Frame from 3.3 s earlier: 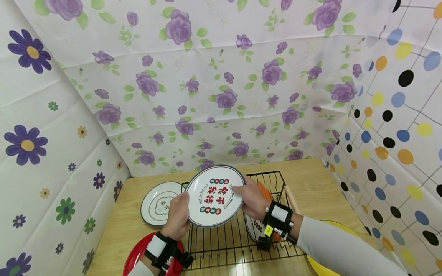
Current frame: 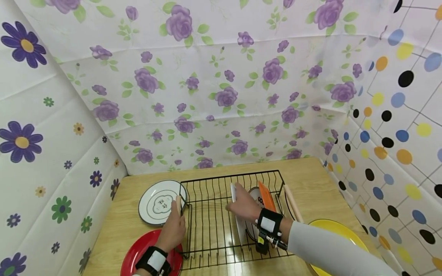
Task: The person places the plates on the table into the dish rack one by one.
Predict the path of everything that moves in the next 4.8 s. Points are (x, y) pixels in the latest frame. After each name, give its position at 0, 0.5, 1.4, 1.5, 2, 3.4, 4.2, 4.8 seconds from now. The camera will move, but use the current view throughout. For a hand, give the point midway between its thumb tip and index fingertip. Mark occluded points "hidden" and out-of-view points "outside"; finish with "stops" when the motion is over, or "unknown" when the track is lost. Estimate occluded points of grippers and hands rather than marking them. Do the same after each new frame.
white plate with red characters: (238, 215) (235, 215) (226, 214) stops
yellow plate: (337, 244) (337, 244) (337, 244) (337, 244) (335, 246) (334, 238) (284, 185) (245, 166)
right hand: (229, 191) (222, 198) (308, 191) (310, 200) (304, 241) (308, 236) (321, 202) (267, 183)

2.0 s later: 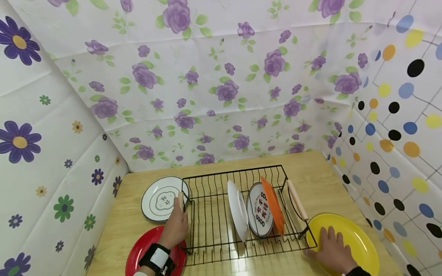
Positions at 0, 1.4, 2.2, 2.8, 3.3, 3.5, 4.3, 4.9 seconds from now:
yellow plate: (343, 245) (343, 238) (293, 189) (251, 168) (227, 170) (220, 175) (205, 184) (204, 188)
left hand: (180, 201) (180, 201) (180, 203) (180, 202) (180, 202) (180, 201) (184, 197) (171, 190)
right hand: (308, 236) (312, 230) (325, 197) (270, 179) (238, 187) (232, 192) (219, 204) (217, 207)

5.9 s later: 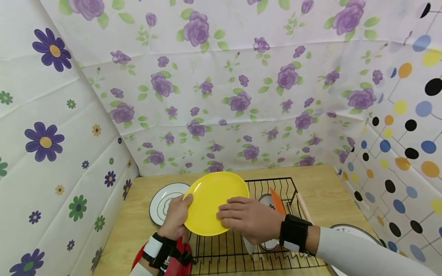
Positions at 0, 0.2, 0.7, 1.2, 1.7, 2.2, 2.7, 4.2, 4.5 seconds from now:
yellow plate: (215, 203) (211, 201) (212, 198) (214, 191) (215, 196) (227, 217) (235, 225) stops
white plate with orange sunburst: (357, 237) (357, 237) (357, 237) (357, 237) (357, 237) (357, 237) (357, 237) (357, 237) (355, 251)
left hand: (192, 192) (190, 192) (190, 189) (188, 193) (190, 204) (189, 209) (188, 211) (188, 212) unknown
right hand: (221, 221) (221, 199) (229, 171) (229, 169) (223, 170) (222, 176) (222, 186) (327, 213) (321, 236)

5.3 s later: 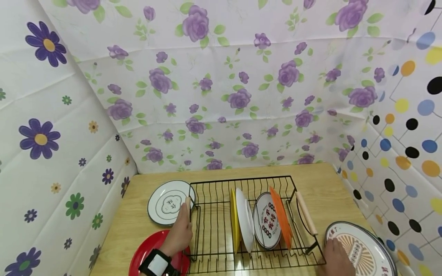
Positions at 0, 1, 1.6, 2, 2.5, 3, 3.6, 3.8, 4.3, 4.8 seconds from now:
white plate with orange sunburst: hidden (337, 190) (266, 173) (241, 179) (230, 185) (221, 193) (213, 192) (213, 190) (212, 188) (217, 185)

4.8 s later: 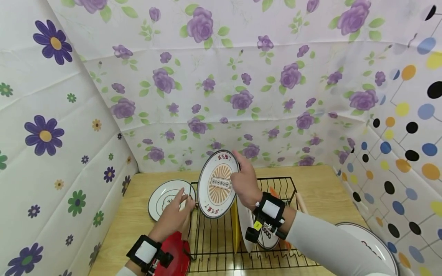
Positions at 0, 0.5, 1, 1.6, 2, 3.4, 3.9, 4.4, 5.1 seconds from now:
white plate with orange sunburst: (219, 184) (222, 196) (227, 218) (228, 226) (228, 227) (223, 223) stops
white plate with red characters: (366, 246) (366, 246) (366, 246) (366, 246) (366, 246) (366, 246) (363, 250) (360, 237) (356, 214)
left hand: (187, 191) (189, 206) stops
right hand: (231, 163) (221, 172) (219, 179) (217, 186) (216, 193) (295, 166) (332, 234) unknown

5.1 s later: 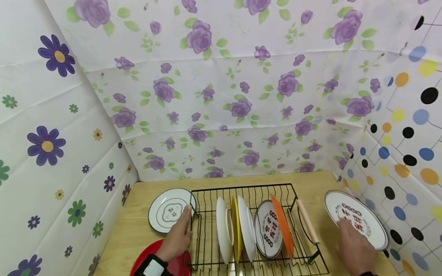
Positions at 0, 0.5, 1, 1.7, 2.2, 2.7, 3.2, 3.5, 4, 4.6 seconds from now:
white plate with red characters: (356, 220) (302, 177) (246, 176) (218, 186) (211, 194) (207, 192) (204, 192) (203, 192) (207, 207) (216, 227)
left hand: (191, 216) (191, 216) (190, 214) (183, 192) (184, 188) (181, 188) (179, 190) (182, 197) (188, 220) (187, 224)
right hand: (335, 229) (296, 194) (248, 192) (223, 204) (216, 212) (224, 167) (221, 168) (214, 166) (204, 178) (204, 192)

